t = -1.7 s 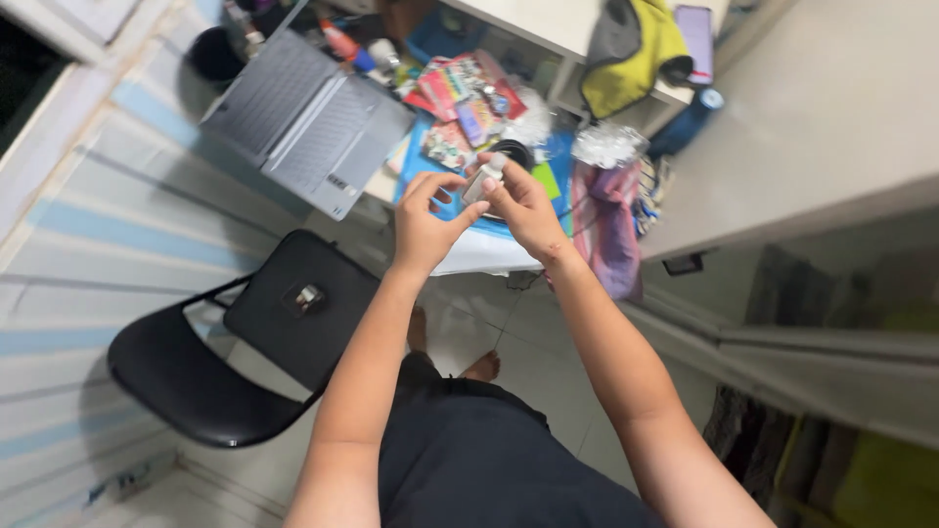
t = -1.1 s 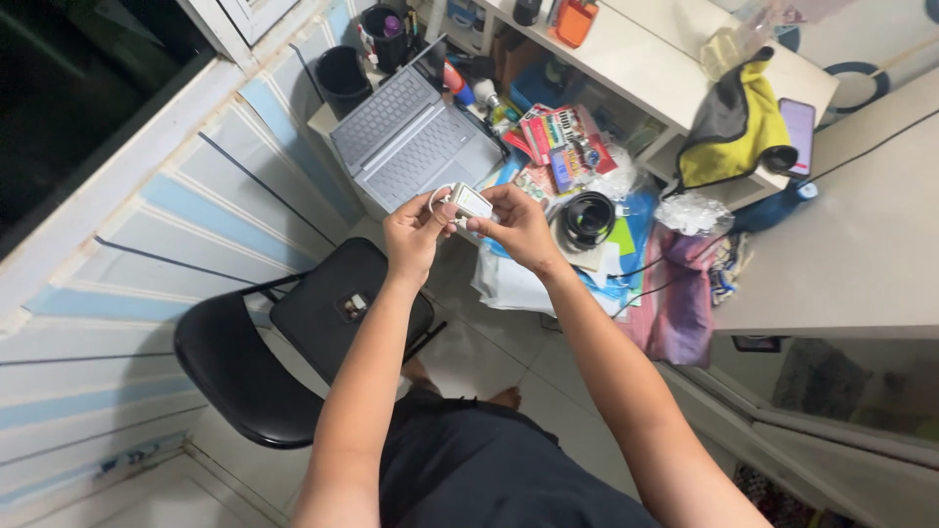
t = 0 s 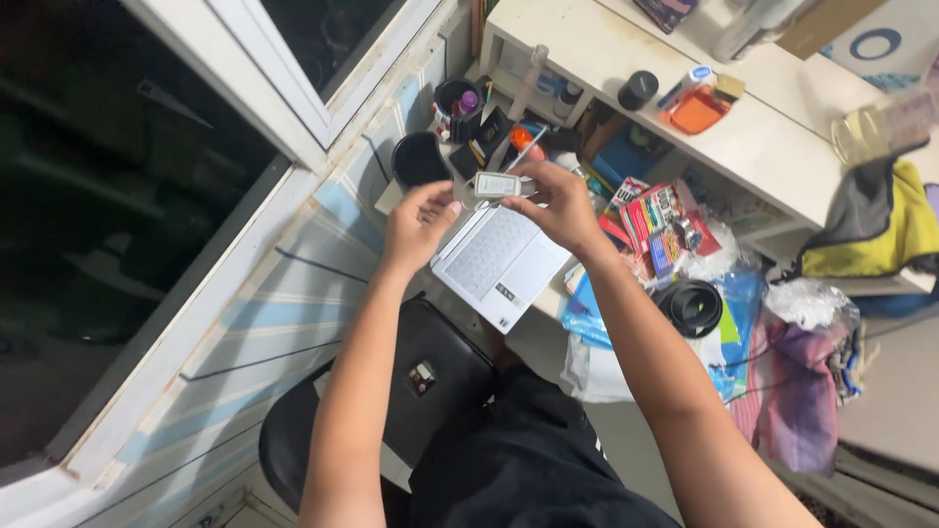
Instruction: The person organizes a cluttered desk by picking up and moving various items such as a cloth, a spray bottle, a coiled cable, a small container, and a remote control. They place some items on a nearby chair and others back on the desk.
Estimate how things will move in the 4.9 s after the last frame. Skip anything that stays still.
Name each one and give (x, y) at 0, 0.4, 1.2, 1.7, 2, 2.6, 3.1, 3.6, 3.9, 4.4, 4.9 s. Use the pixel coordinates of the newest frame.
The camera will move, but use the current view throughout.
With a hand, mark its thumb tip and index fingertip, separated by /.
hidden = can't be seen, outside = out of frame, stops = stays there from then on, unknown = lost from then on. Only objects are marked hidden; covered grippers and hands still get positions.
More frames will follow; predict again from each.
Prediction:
white charger with cable: (497, 185) (531, 115) (512, 107) (484, 188) (498, 288) (639, 444) (555, 503) outside (402, 444) (399, 343) (410, 333)
black pen cup with purple-capped bottle: (459, 106) (461, 102) (462, 84) (431, 157) (429, 274) (614, 439) (636, 524) outside (414, 445) (408, 347) (416, 336)
left hand: (459, 206)/(450, 185) (472, 130)/(443, 83) (474, 118)/(444, 53) (442, 198)/(410, 115) (437, 308)/(412, 233) (609, 456)/(603, 390) outside/(627, 484) outside (403, 469)/(378, 439) (396, 351)/(383, 337) (403, 339)/(395, 331)
right hand: (505, 202)/(511, 171) (535, 130)/(547, 106) (516, 119)/(522, 94) (489, 204)/(499, 168) (506, 308)/(521, 270) (637, 455)/(662, 431) (620, 525)/(627, 505) (518, 501)/(522, 482) (439, 430)/(448, 418) (421, 343)/(431, 331) (429, 335)/(433, 323)

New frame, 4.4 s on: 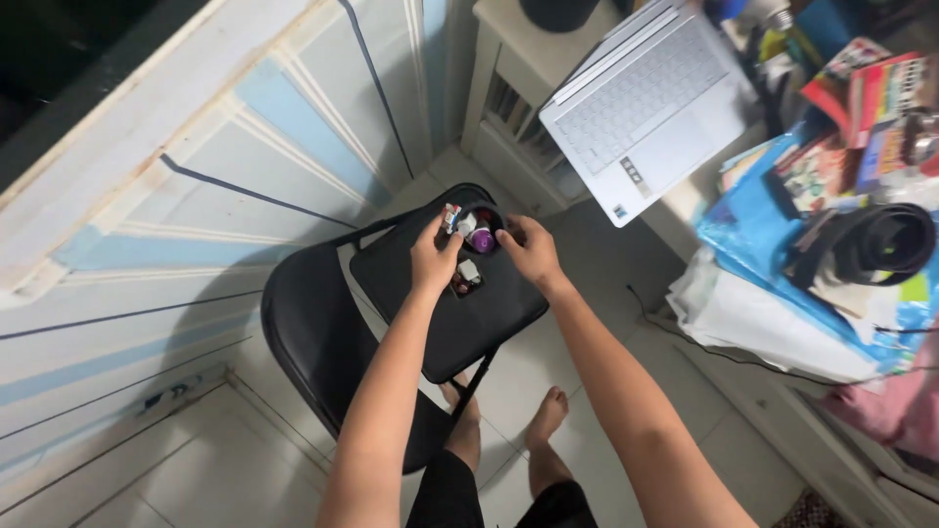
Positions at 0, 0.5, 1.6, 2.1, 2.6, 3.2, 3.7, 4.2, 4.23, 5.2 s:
black pen cup with purple-capped bottle: (478, 230) (474, 229) (460, 236) stops
red and white UUD 1945 booklet: (885, 94) (885, 94) (885, 94) (885, 94) (885, 94) (890, 101) (870, 108) (858, 136) (868, 138) (838, 139)
small purple booklet: (891, 150) (891, 150) (891, 150) (891, 150) (891, 150) (869, 165) (876, 161) (895, 180) (897, 183) (893, 166)
left hand: (463, 232)/(444, 212) (458, 228)/(445, 220) (609, 336)/(597, 313) (863, 403)/(866, 393) (842, 190)/(843, 175) (854, 103)/(849, 83) (843, 117)/(827, 101) (858, 158)/(821, 149) (873, 153)/(833, 143) outside
right hand: (498, 228)/(508, 219) (491, 231)/(497, 219) (675, 361)/(663, 340) outside outside (911, 142)/(908, 130) (910, 159)/(906, 145) outside outside outside

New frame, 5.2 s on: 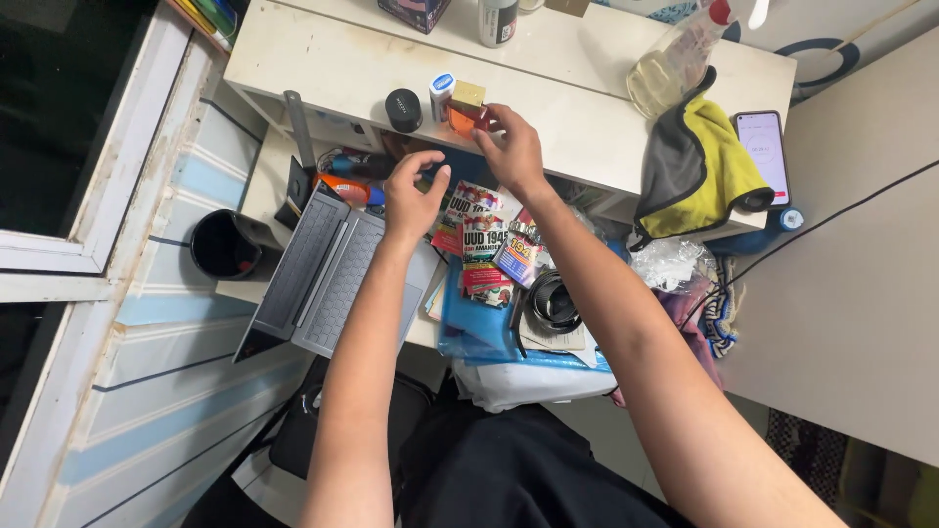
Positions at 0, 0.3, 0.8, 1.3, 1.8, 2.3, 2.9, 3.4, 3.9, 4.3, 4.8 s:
orange perfume bottle with gold cap: (467, 116) (479, 194) (538, 296) (515, 274) (556, 229) (608, 230) (596, 248) (592, 257) (587, 267) (477, 194) (483, 170)
yellow and grey cloth: (695, 169) (695, 169) (695, 169) (695, 169) (695, 169) (698, 159) (599, 211) (595, 227) (584, 219) (589, 161) (571, 133)
left hand: (445, 170)/(443, 156) (465, 192)/(445, 162) (532, 296)/(520, 284) (496, 253)/(495, 247) (570, 217)/(569, 210) (604, 218)/(616, 209) (590, 227)/(591, 244) (600, 225)/(582, 230) (569, 232)/(571, 233) (477, 193)/(473, 181) (487, 181)/(485, 173)
right hand: (474, 131)/(482, 107) (484, 191)/(483, 169) (551, 273)/(531, 282) (529, 268)/(519, 245) (588, 232)/(576, 209) (654, 229)/(661, 209) (609, 208)/(630, 175) (617, 229)/(605, 225) (654, 215)/(637, 210) (661, 143)/(656, 135) (488, 181)/(487, 167)

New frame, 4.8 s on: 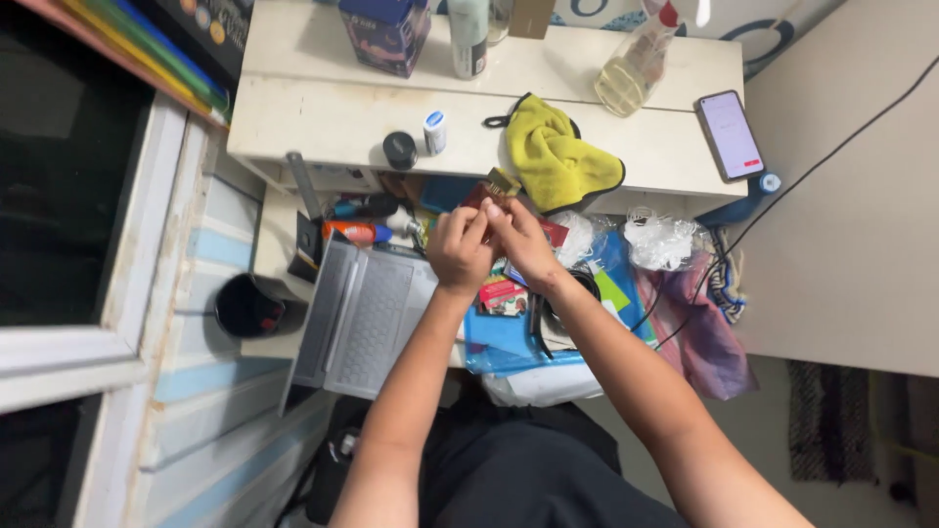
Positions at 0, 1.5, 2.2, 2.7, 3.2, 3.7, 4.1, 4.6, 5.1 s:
orange perfume bottle with gold cap: (489, 201) (264, 226) (278, 231) (273, 230) (270, 235) stops
left hand: (493, 210)/(491, 203) (248, 237)/(236, 218) (260, 237)/(258, 227) (262, 234)/(253, 224) (283, 232)/(268, 216) (400, 253)/(387, 231) (462, 259)/(455, 241) (433, 160)/(435, 150) (464, 56)/(440, 15)
right hand: (491, 209)/(486, 196) (268, 239)/(258, 219) (289, 230)/(280, 223) (280, 232)/(268, 220) (281, 228)/(265, 212) (443, 226)/(432, 212) (502, 232)/(494, 218) (480, 183)/(478, 175) (486, 109)/(486, 93)

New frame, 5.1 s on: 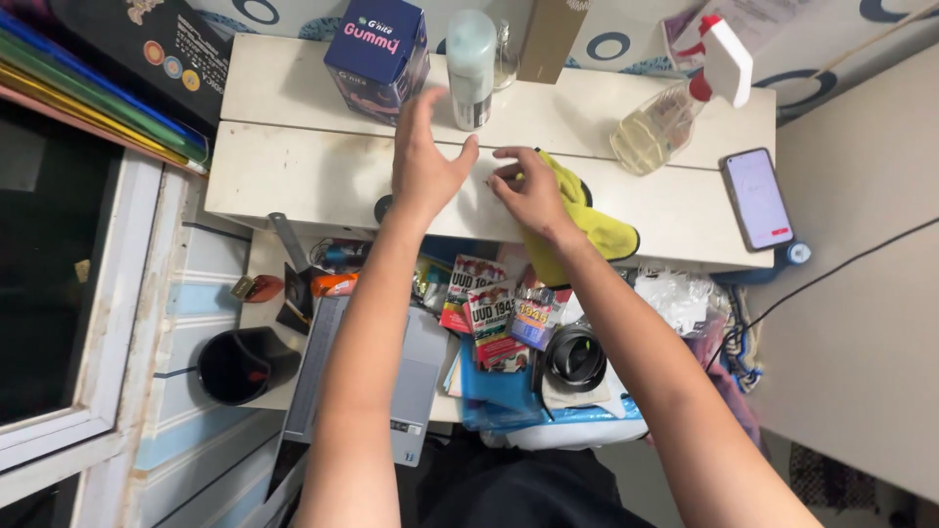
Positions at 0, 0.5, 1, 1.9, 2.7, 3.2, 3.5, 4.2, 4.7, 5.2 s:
pale green bottle: (471, 69) (482, 71) (475, 78) (484, 266) outside outside outside outside outside outside
left hand: (471, 134)/(445, 92) (493, 102)/(462, 58) (488, 110)/(455, 60) (467, 290)/(426, 238) outside outside outside outside outside outside
right hand: (494, 176)/(495, 158) (469, 147)/(496, 93) (477, 141)/(495, 92) (525, 288)/(546, 222) outside outside outside outside outside outside/(435, 523)

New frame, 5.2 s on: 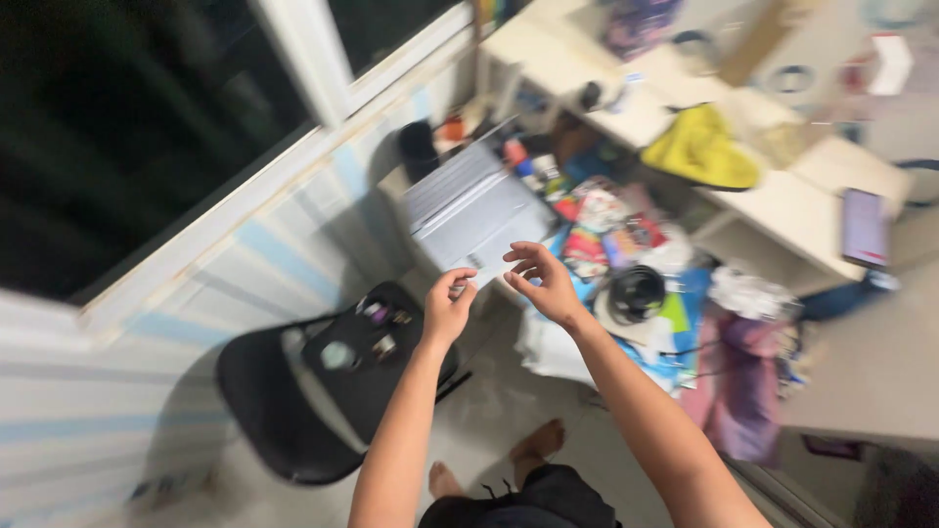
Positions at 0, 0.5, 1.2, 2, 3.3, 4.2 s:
small round black jar: (591, 95) (591, 95) (591, 95) (579, 130) (406, 373) (412, 366)
left hand: (474, 286)/(475, 275) (634, 242)/(637, 228) (597, 116)/(585, 88) (593, 144)/(583, 112) (400, 375)/(396, 364) (373, 407)/(371, 398)
right hand: (506, 278)/(512, 247) (680, 212)/(687, 194) (607, 134)/(612, 124) (599, 126)/(587, 123) (403, 407)/(387, 357) (408, 384)/(412, 350)

